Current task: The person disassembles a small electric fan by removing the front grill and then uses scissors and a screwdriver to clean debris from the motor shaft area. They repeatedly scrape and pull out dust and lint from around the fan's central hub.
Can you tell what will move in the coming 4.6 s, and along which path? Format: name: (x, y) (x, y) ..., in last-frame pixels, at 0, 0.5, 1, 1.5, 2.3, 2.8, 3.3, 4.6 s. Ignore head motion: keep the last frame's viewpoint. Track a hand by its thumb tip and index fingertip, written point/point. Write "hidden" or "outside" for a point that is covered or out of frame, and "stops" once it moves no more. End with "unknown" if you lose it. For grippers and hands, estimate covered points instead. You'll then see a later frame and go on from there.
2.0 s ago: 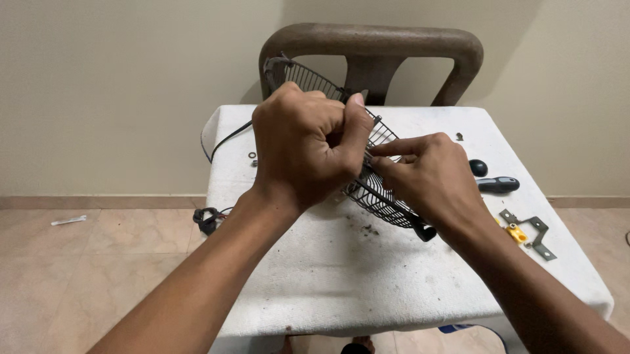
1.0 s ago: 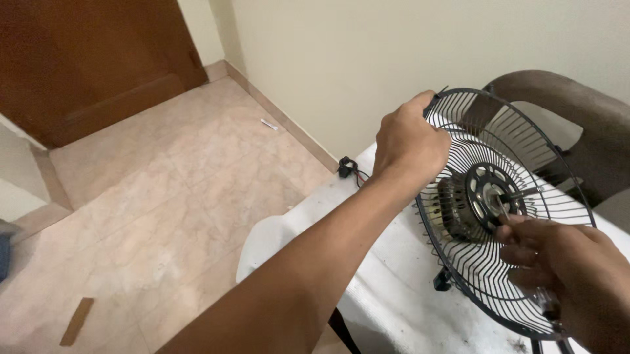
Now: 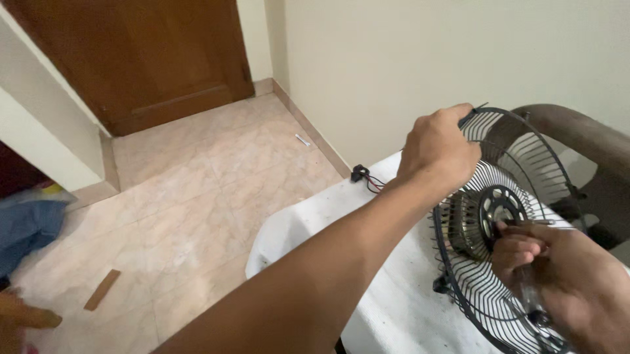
black wire fan grill with motor: (492, 221) (487, 213) (492, 211) (492, 211) (495, 212) (491, 213) (481, 215) (484, 214)
clear-handled tester screwdriver: (527, 287) (541, 266) (536, 297) (552, 299) (565, 311) (561, 325) (514, 290) (504, 304)
left hand: (471, 145)/(465, 104) (466, 142)/(463, 99) (465, 165)/(458, 103) (472, 162)/(463, 104) (471, 160)/(462, 111) (468, 164)/(455, 125) (454, 169)/(449, 135) (443, 152)/(448, 138)
right hand: (521, 229)/(511, 229) (517, 220)/(513, 221) (521, 224)/(497, 229) (519, 226)/(507, 239) (524, 230)/(501, 240) (539, 247)/(516, 260) (503, 218)/(484, 233) (504, 229)/(493, 231)

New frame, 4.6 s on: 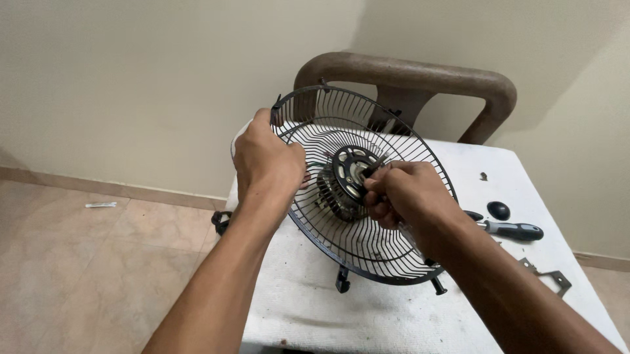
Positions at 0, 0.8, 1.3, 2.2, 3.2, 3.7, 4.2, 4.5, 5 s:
black wire fan grill with motor: (352, 179) (364, 176) (371, 175) (363, 187) (391, 168) stops
clear-handled tester screwdriver: (411, 238) hidden hidden hidden (381, 151) stops
blue-handled scissors: hidden hidden hidden hidden hidden hidden hidden (605, 316) (488, 161)
left hand: (287, 150)/(280, 132) (288, 139)/(291, 121) (298, 130)/(303, 112) (289, 161)/(290, 141) (351, 126)/(339, 110) (335, 169)/(320, 155) (298, 179)/(286, 176) (376, 221)/(370, 172) (539, 156)/(516, 183)
right hand: (373, 182)/(368, 191) (380, 189)/(370, 189) (384, 190)/(376, 188) (384, 184)/(377, 193) outside outside outside outside outside/(547, 176)

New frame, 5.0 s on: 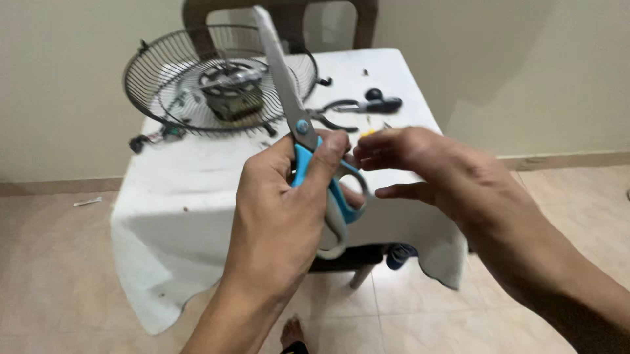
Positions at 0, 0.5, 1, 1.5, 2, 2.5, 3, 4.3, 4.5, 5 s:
black wire fan grill with motor: (228, 84) (228, 84) (228, 84) (228, 84) (228, 84) (172, 219) (132, 212) (131, 209) (123, 208) (129, 206)
clear-handled tester screwdriver: (236, 79) (236, 79) (287, 140) (296, 174) (303, 197) stops
blue-handled scissors: (310, 152) (377, 176) (480, 136) (430, 164) (358, 177) (332, 181) (265, 235) (249, 262) (283, 285) (298, 234)
left hand: (347, 136)/(350, 164) (376, 119)/(403, 186) (279, 152)/(266, 162) (417, 170)/(404, 171) (131, 190)/(109, 216) (78, 178)/(103, 186) (30, 108)/(46, 164) outside/(33, 164) outside/(25, 163) outside/(2, 158)
right hand: (417, 137)/(365, 153) (398, 215)/(354, 219) (505, 147)/(457, 189) (434, 198)/(450, 209) (364, 205)/(403, 207) (319, 236)/(377, 205) (228, 260)/(301, 275) (232, 304)/(282, 324) (262, 325)/(304, 341) (274, 283)/(318, 266)

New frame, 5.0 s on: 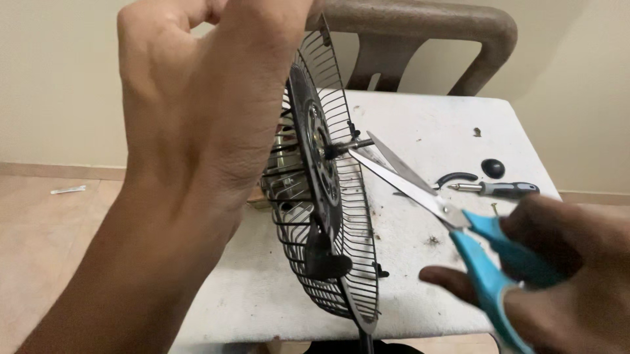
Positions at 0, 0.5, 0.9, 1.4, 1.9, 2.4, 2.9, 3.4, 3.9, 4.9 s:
black wire fan grill with motor: (315, 157) (341, 166) (340, 172) (355, 150) (350, 166) (359, 167) (365, 164) stops
blue-handled scissors: (458, 221) (471, 140) (463, 159) (461, 193) (485, 202) (478, 188) (478, 194) (477, 184) stops
left hand: outside/(284, 67) (347, 37)/(299, 77) (343, 36)/(300, 72) (305, 43)/(267, 48) (285, 83)/outside (295, 81)/outside (304, 78)/outside (330, 91)/outside (316, 87)/(378, 5) (327, 79)/outside
right hand: (423, 270)/(480, 261) (505, 186)/(537, 134) (488, 197)/(528, 169) (457, 243)/(499, 240) (490, 259)/(550, 255) (482, 232)/(548, 236) (478, 213)/(542, 246) (472, 197)/(551, 232) (483, 202)/(566, 228) (470, 204)/(556, 234)

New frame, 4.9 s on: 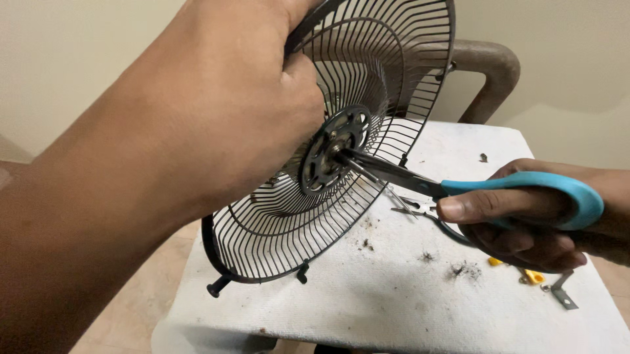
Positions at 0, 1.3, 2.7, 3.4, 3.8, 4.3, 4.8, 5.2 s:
blue-handled scissors: (445, 190) (439, 198) (443, 199) (443, 200) (442, 202) (447, 203) (444, 196) (441, 195)
left hand: (289, 68)/(338, 14) (292, 78)/(365, 11) (288, 66)/(331, 21) (288, 71)/(330, 28) (287, 72)/(334, 20) (284, 72)/(340, 19) (290, 73)/(339, 27) (294, 73)/(332, 38)
right hand: (439, 206)/(516, 238) (438, 247)/(506, 255) (436, 245)/(492, 254) (432, 239)/(488, 254) (435, 249)/(492, 259) (450, 209)/(516, 252) (446, 216)/(520, 242) (446, 216)/(516, 238)

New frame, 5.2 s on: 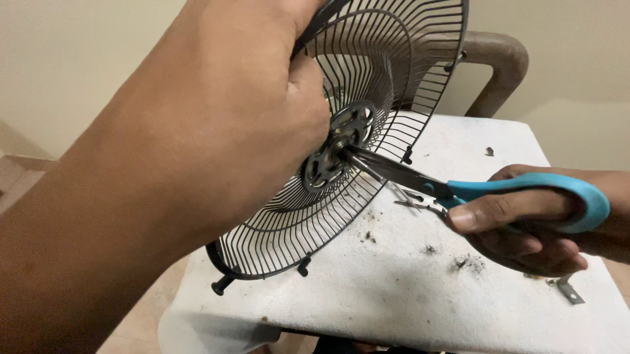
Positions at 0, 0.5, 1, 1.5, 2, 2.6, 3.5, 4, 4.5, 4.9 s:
black wire fan grill with motor: (337, 145) (337, 144) (340, 144) (340, 147) (343, 145) (326, 147) (324, 144) (327, 155) (336, 138) (332, 147)
blue-handled scissors: (449, 192) (483, 226) (452, 279) stops
left hand: (297, 64)/(338, 27) (296, 67)/(328, 35) (276, 54)/(270, 68) (281, 51)/(282, 47) (272, 51)/outside (263, 45)/outside (281, 61)/(295, 27) (270, 67)/outside (279, 41)/outside (269, 60)/outside
right hand: (454, 214)/(526, 238) (476, 259)/(508, 282) (439, 236)/(435, 222) (348, 140)/(353, 159) (358, 147)/(360, 157) (335, 164)/(336, 167) (356, 142)/(347, 157) (345, 163)/(357, 141) (358, 137)/(350, 151) (355, 179)/(343, 173)

